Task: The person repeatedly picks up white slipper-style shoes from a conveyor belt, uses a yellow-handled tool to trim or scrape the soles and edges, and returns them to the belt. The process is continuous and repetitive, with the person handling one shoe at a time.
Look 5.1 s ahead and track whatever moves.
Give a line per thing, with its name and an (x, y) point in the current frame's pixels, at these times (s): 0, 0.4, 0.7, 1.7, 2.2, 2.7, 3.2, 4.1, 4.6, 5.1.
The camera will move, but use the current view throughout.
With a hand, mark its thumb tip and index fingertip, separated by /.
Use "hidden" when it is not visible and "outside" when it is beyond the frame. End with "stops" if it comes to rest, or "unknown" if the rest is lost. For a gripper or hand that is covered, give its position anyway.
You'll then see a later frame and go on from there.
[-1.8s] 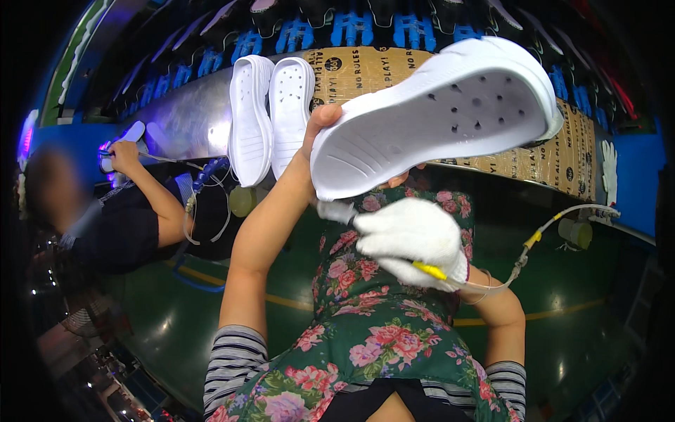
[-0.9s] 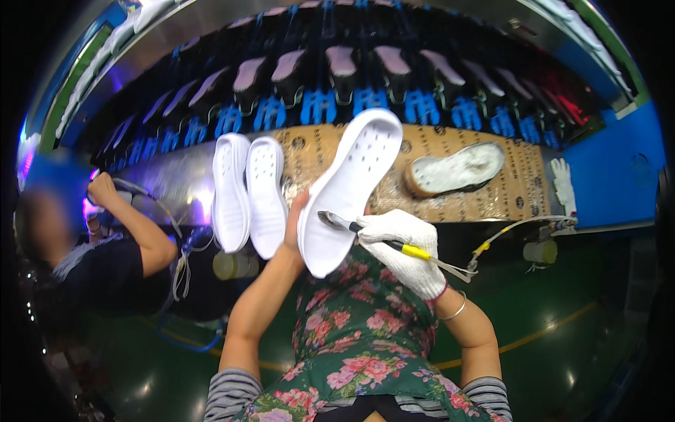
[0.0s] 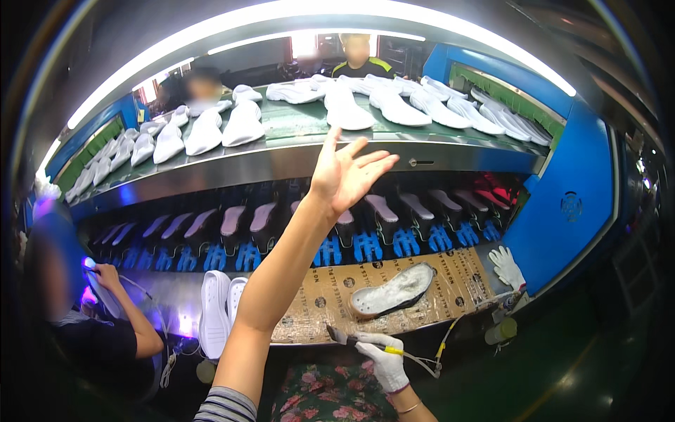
yellow-handled brush with tube: (367, 344) (361, 346) (366, 346) (309, 341) (301, 334) (291, 351) (297, 367) (294, 392) (297, 381) (315, 366)
white shoe sole: (244, 123) (244, 123) (244, 123) (314, 381) (297, 358) (292, 360) (273, 350) (253, 321) (281, 316) (302, 314)
left hand: (337, 124)/(365, 135) (362, 118)/(352, 101) (296, 128)/(279, 105) (295, 363)/(318, 364) (263, 350)/(307, 334) (262, 354)/(299, 341) (238, 345)/(277, 329) (216, 314)/(264, 297) (243, 294)/(299, 301) (290, 291)/(312, 296)
right hand: (359, 344)/(359, 337) (351, 349)/(350, 340) (359, 347)/(359, 339) (306, 349)/(305, 341) (298, 342)/(287, 330) (291, 358)/(279, 348) (293, 375)/(282, 367) (289, 396)/(278, 390) (293, 391)/(282, 384) (312, 371)/(305, 365)

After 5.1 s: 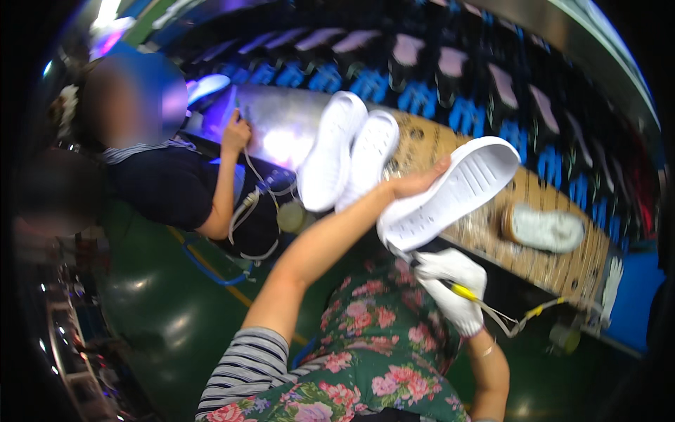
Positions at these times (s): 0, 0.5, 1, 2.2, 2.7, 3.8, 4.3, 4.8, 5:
yellow-handled brush with tube: (435, 274) (462, 241) (457, 239) (431, 255) (405, 279) (414, 302) (421, 280) (429, 276) (438, 280)
white shoe sole: (447, 196) (407, 232) (418, 232) (401, 212) (398, 186) (465, 204) (477, 214) (458, 184) (444, 193)
left hand: (445, 160)/(460, 175) (368, 199)/(417, 206) (365, 222)/(433, 223) (364, 215)/(414, 206) (362, 193)/(426, 191) (384, 174)/(464, 205) (394, 175)/(468, 203) (382, 156)/(465, 196) (397, 166)/(458, 188)
right hand: (428, 277)/(426, 268) (461, 244)/(463, 233) (445, 246)/(449, 230) (416, 262)/(417, 247) (400, 276)/(395, 268) (401, 308)/(400, 299) (407, 292)/(407, 284) (409, 280)/(410, 273) (423, 280)/(424, 277)

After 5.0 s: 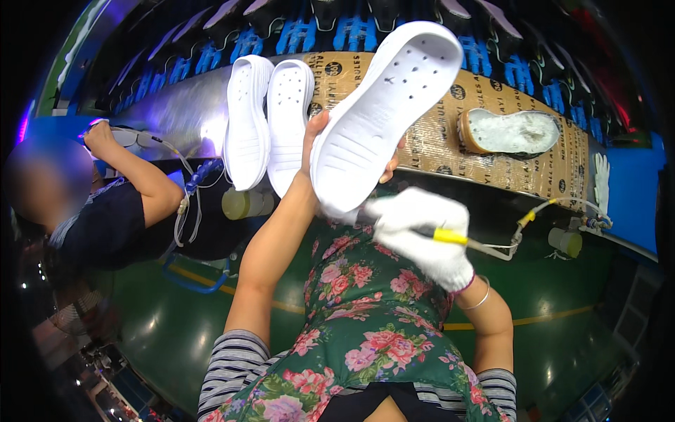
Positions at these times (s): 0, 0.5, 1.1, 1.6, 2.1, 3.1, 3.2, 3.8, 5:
yellow-handled brush with tube: (399, 225) (382, 233) (504, 180) (599, 154) (508, 167) (480, 170) (476, 166) (417, 181) (366, 218)
white shoe sole: (380, 121) (367, 133) (379, 140) (417, 144) hidden hidden hidden hidden hidden
white shoe sole: hidden hidden hidden hidden hidden hidden hidden (359, 224) (354, 191)
left hand: (310, 110)/(394, 110) (317, 125)/(378, 124) (324, 163)/(389, 139) (343, 164)/(438, 146) unknown
right hand: (381, 229)/(381, 225) (384, 219)/(372, 210) (496, 206)/(509, 187) (603, 162)/(610, 152) (509, 166)/(516, 157) (473, 164)/(475, 152) (472, 162)/(474, 150) (403, 195)/(403, 176) (361, 224)/(351, 216)

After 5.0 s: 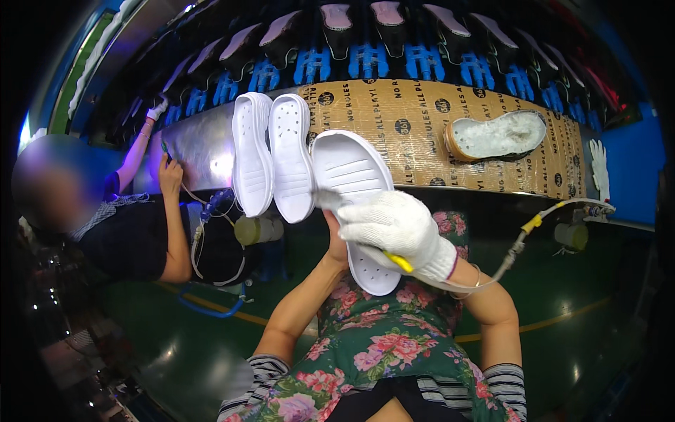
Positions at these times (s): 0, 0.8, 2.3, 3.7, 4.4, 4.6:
yellow-handled brush with tube: (364, 232) (374, 237) (360, 258) (397, 181) (371, 222) (368, 209)
white shoe sole: (356, 211) (315, 180) (378, 164) (371, 191) (354, 189) (353, 174)
left hand: (317, 204)/(365, 187) (266, 188)/(351, 173) (330, 141)/(383, 158) (334, 206)/(378, 178) (326, 208)/(365, 186) (317, 196)/(364, 170)
right hand: (361, 238)/(349, 231) (357, 245)/(353, 237) (359, 266)/(344, 262) (388, 188)/(376, 168) (364, 234)/(354, 221) (366, 223)/(356, 208)

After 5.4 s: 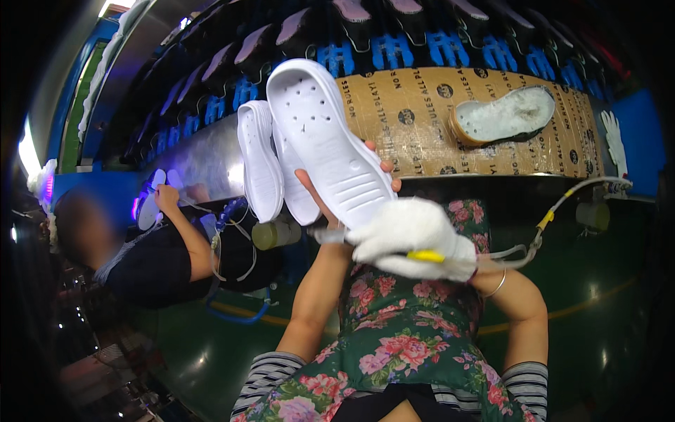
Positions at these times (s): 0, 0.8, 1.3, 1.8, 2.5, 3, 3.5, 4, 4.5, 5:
yellow-handled brush with tube: (380, 245) (394, 236) (382, 255) (382, 269) (420, 196) (523, 203) (484, 191) (466, 192) (479, 171) (429, 204)
white shoe sole: (329, 150) (366, 137) (405, 145) (405, 138) (388, 139) (363, 106) hidden hidden hidden hidden
white shoe sole: hidden hidden hidden hidden hidden outside outside outside outside (376, 238)
left hand: (293, 171)/(364, 139) (286, 162)/(390, 153) (311, 146)/(404, 138) (302, 148)/(398, 136) (325, 137)/(389, 124) (263, 189)/(391, 83) unknown
right hand: (375, 258)/(365, 252) (384, 242)/(375, 235) (381, 266)/(371, 259) (382, 280)/(367, 276) (410, 205)/(404, 195) (510, 217)/(522, 209) (475, 190)/(473, 175) (458, 195)/(457, 182) (474, 173)/(471, 160) (414, 216)/(412, 199)

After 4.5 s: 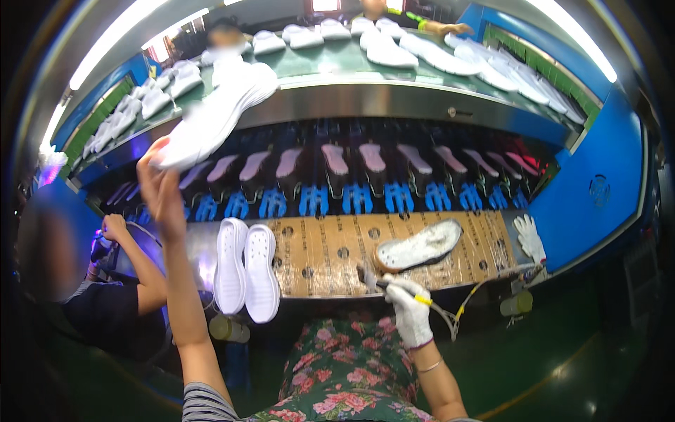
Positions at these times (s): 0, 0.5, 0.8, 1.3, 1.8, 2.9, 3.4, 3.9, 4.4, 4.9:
yellow-handled brush with tube: (394, 288) (352, 305) (347, 307) (336, 294) (321, 322) (310, 352) (311, 348) (316, 353) (332, 325) (352, 299)
white shoe sole: (216, 116) (315, 338) (333, 343) (322, 321) (317, 320) (273, 291) (278, 274) (317, 281) (328, 273) (313, 302)
left hand: (169, 169)/(160, 146) (289, 288)/(299, 288) (302, 317)/(353, 327) (284, 307)/(337, 299) (279, 305)/(324, 296) (235, 287)/(283, 264) (235, 265)/(296, 253) (277, 258)/(333, 273) (310, 244)/(341, 253) (276, 293)/(312, 285)
right hand: (390, 290)/(388, 281) (341, 313)/(340, 302) (338, 315)/(337, 305) (334, 303)/(324, 289) (320, 328)/(306, 318) (309, 359)/(296, 349) (310, 354)/(299, 347) (312, 362)/(302, 356) (329, 334)/(322, 325) (351, 302)/(350, 292)

